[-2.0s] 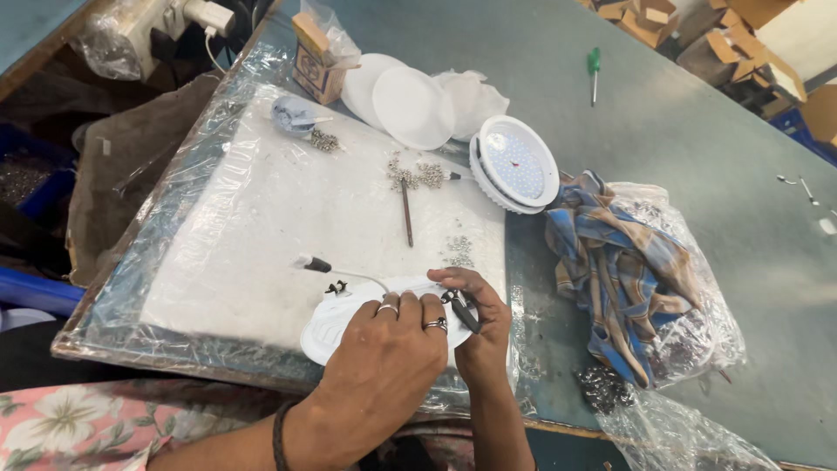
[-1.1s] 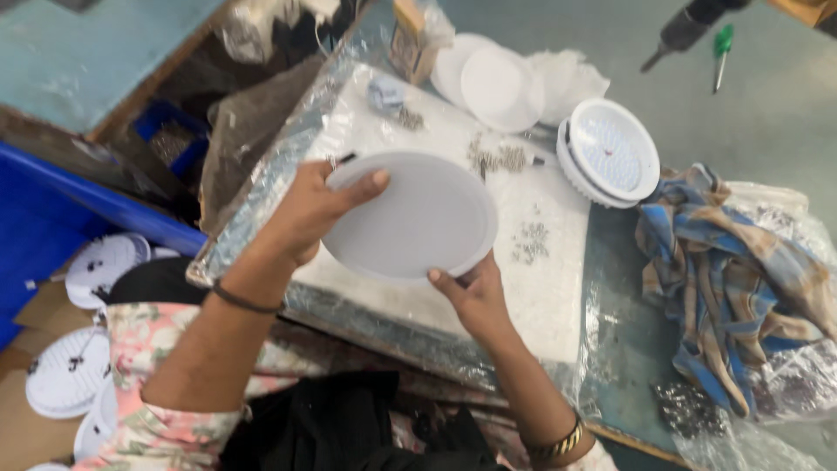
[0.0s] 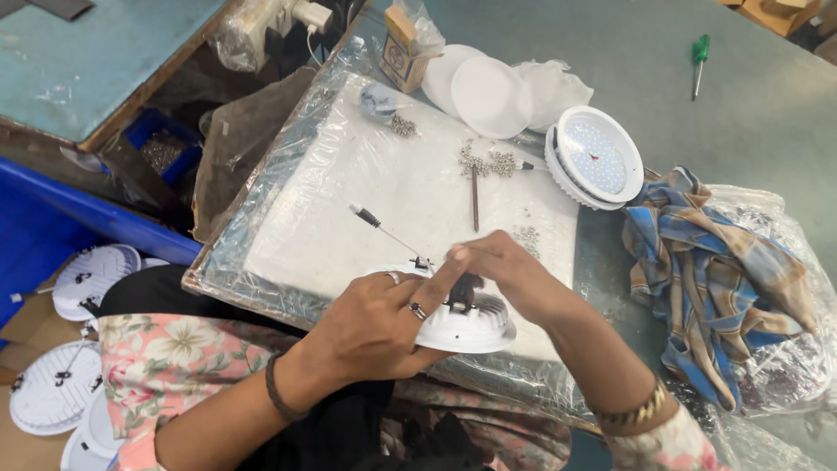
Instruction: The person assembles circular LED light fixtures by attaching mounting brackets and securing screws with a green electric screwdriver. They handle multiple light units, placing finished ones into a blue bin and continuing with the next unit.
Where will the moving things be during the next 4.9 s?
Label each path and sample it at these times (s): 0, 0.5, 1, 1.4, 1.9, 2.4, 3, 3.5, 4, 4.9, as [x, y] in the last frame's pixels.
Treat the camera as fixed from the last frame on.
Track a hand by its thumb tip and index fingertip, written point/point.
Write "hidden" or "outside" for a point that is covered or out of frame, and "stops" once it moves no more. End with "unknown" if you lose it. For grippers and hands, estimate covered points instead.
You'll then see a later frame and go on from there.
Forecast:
round white LED light fixture: [445, 314] [418, 307] [417, 310] [423, 305] [430, 298] [441, 291] [450, 295] [436, 301] [443, 297] [436, 296]
green electric screwdriver: [693, 7] [693, 7] [693, 7] [693, 7] [693, 7] [693, 7] [693, 7] [693, 7] [693, 7] [763, 38]
small silver screw: hidden hidden hidden hidden hidden hidden [511, 289] [458, 306] stops
left hand: [453, 351]/[454, 247] [421, 334]/[409, 238] [419, 331]/[425, 245] [430, 332]/[439, 246] [435, 327]/[449, 245] [439, 324]/[456, 249] [461, 320]/[473, 240] [456, 326]/[472, 243] stops
right hand: [452, 255]/[447, 287] [484, 323]/[440, 279] [437, 327]/[448, 287] [442, 333]/[455, 288] [469, 344]/[467, 289] [512, 239]/[517, 235] [515, 275]/[509, 270] [472, 311]/[462, 300] [673, 123]/[687, 124] outside/[716, 55]

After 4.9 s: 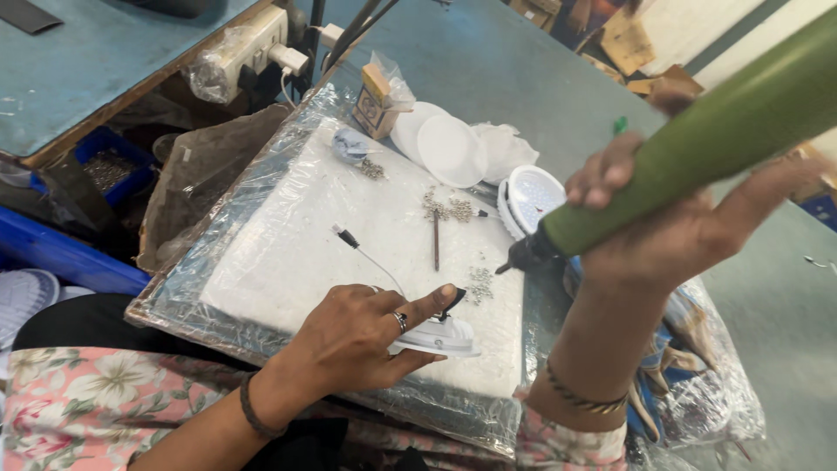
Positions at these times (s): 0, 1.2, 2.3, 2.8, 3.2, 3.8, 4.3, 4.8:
round white LED light fixture: [421, 332] [415, 330] [420, 323] [420, 318] [406, 316] [383, 266] [421, 316] [409, 381]
green electric screwdriver: [700, 147] [660, 328] [646, 337] [645, 253] [643, 337] [608, 69] stops
left hand: [436, 360]/[452, 281] [439, 355]/[451, 274] [445, 346]/[451, 268] [451, 341]/[460, 272] [454, 345]/[464, 273] [327, 269]/[343, 241] [438, 342]/[422, 295] [443, 407]/[452, 343]
right hand: [778, 189]/[660, 144] outside/[665, 321] [773, 413]/[657, 323] [798, 288]/[647, 250] [791, 363]/[660, 301] [464, 298]/[505, 253] [436, 333]/[453, 298] [465, 425]/[467, 390]

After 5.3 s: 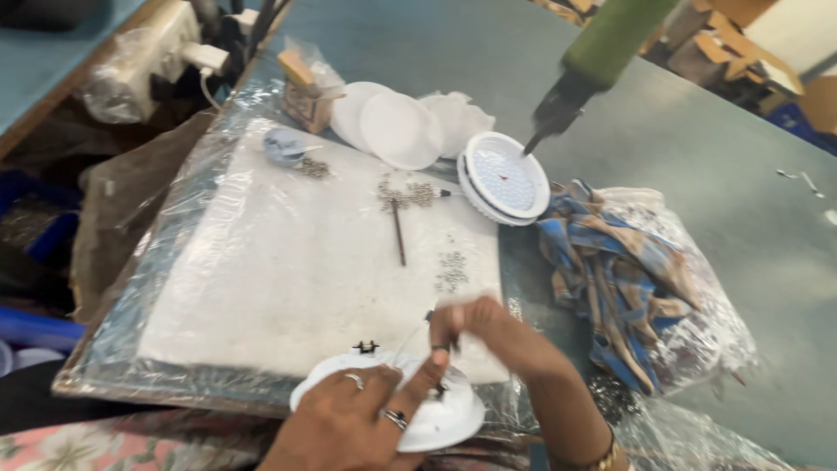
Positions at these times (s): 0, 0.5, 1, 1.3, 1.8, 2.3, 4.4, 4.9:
round white LED light fixture: [392, 399] [413, 394] [409, 392] [405, 390] [399, 397] [392, 404] [405, 404] [396, 392]
green electric screwdriver: [605, 46] [605, 46] [605, 46] [605, 46] [605, 46] [605, 46] hidden [634, 349]
left hand: [406, 435]/[425, 356] [417, 437]/[429, 339] [408, 426]/[422, 331] [415, 427]/[424, 333] [412, 432]/[425, 340] [407, 438]/[423, 343] [419, 437]/[436, 349] [418, 431]/[433, 346]
right hand: [450, 312]/[444, 336] [450, 256]/[456, 254] [446, 344]/[453, 342] [425, 404]/[426, 385] [426, 417]/[424, 400] [416, 418]/[414, 404] unknown

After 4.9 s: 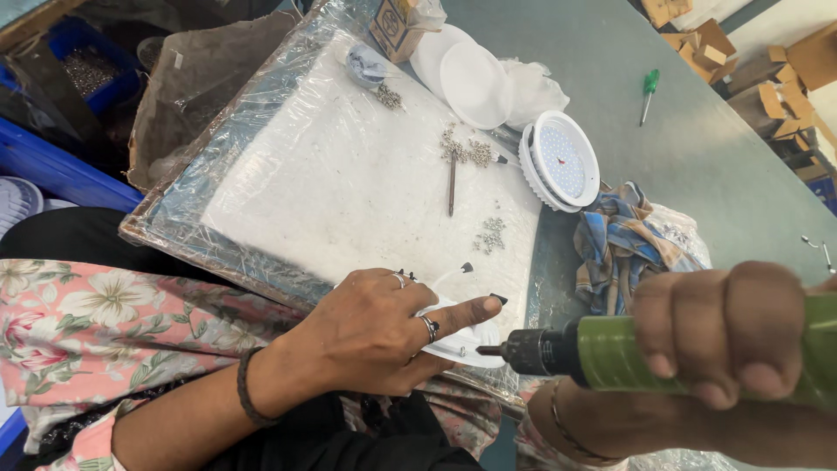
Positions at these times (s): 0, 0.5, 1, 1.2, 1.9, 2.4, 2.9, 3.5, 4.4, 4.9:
round white LED light fixture: [445, 332] [444, 337] [441, 335] [442, 334] [429, 322] [403, 379] [390, 384] [382, 271] [400, 267] [403, 261]
green electric screwdriver: [700, 356] [673, 349] [674, 361] [676, 363] [650, 397] [748, 343] [706, 301] [724, 240] outside outside
left hand: [453, 374]/[499, 298] [454, 373]/[496, 300] [453, 373]/[494, 297] [451, 373]/[492, 295] [463, 357]/[493, 282] [407, 411]/[444, 358] [375, 414]/[402, 396] [433, 331]/[436, 286] [397, 327]/[402, 238] [400, 326]/[398, 236]
right hand: [821, 378]/[807, 368] [820, 363]/[811, 316] [809, 393]/[796, 359] [807, 393]/[806, 341] [791, 430]/[750, 457] outside/[809, 293] [809, 337]/[721, 275] [784, 295]/[682, 226] [528, 186]/[491, 163] [417, 240]/[429, 247]

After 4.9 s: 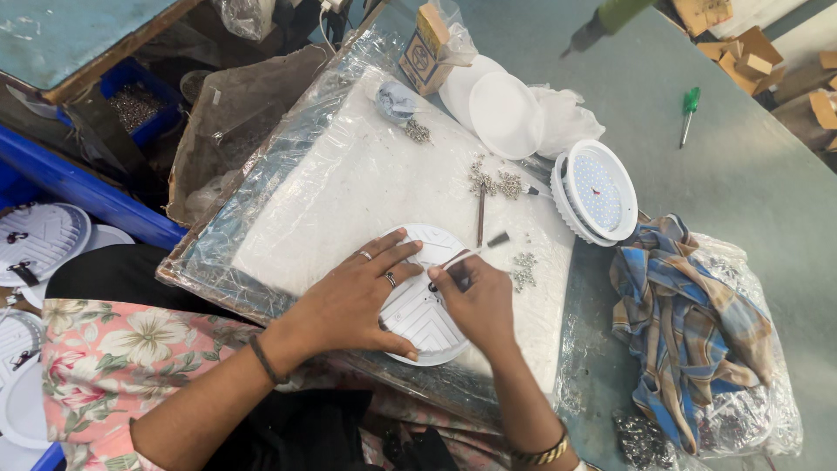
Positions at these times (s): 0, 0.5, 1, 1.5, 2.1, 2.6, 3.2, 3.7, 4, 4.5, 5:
round white LED light fixture: [418, 293] [420, 291] [421, 292] [421, 292] [422, 292] [419, 293] [427, 284] [427, 285] [424, 285] [422, 274] [421, 273]
clear plastic bag of black clips: [660, 449] [660, 449] [660, 449] [660, 449] [660, 449] [660, 449] [660, 449] [660, 449] [660, 449] outside [637, 322]
left hand: [414, 360]/[414, 267] [417, 355]/[416, 268] [417, 356]/[424, 280] [418, 353]/[426, 278] [418, 352]/[425, 278] [417, 355]/[423, 277] [417, 374]/[436, 304] [419, 368]/[435, 305] [418, 368]/[431, 306] [419, 334]/[419, 297] [421, 335]/[426, 293]
right hand: [434, 271]/[445, 277] [443, 265]/[448, 268] [443, 266]/[449, 268] [437, 286]/[443, 282] [436, 287]/[438, 282] [430, 323]/[430, 306] [460, 359]/[444, 324] [660, 194]/[680, 178] [795, 232]/[796, 213] [636, 430]/[678, 408] [654, 285]/[661, 280]

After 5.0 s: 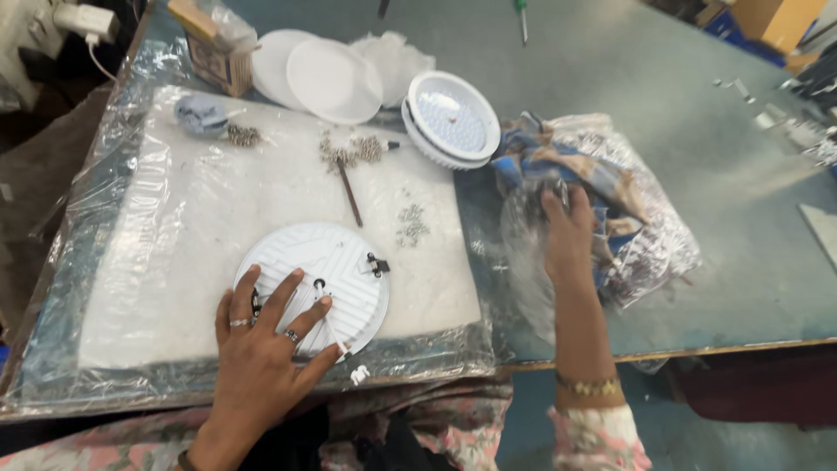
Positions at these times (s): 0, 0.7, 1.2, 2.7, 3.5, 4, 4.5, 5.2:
round white LED light fixture: [311, 289] [301, 301] [295, 300] [312, 297] [313, 300] [317, 294] [317, 315] [318, 293]
green electric screwdriver: [383, 7] [383, 7] [383, 7] [383, 7] [383, 7] [383, 7] outside [425, 69]
clear plastic bag of black clips: [534, 242] [506, 196] [499, 200] stops
small black cable clamp: hidden hidden hidden [404, 286] [326, 300] [333, 295] [332, 313] [334, 292]
left hand: [337, 350]/[325, 306] [328, 362]/[318, 314] [324, 364]/[316, 315] [345, 366]/[334, 318] [333, 364]/[333, 328] [323, 309]/[324, 306] [333, 330]/[330, 312] [330, 309]/[328, 298]
right hand: [545, 197]/[552, 189] [552, 132]/[553, 129] [540, 198]/[535, 196] [410, 296]/[407, 277] [347, 304]/[333, 299] [450, 176]/[420, 170] outside [538, 98]/[424, 84]

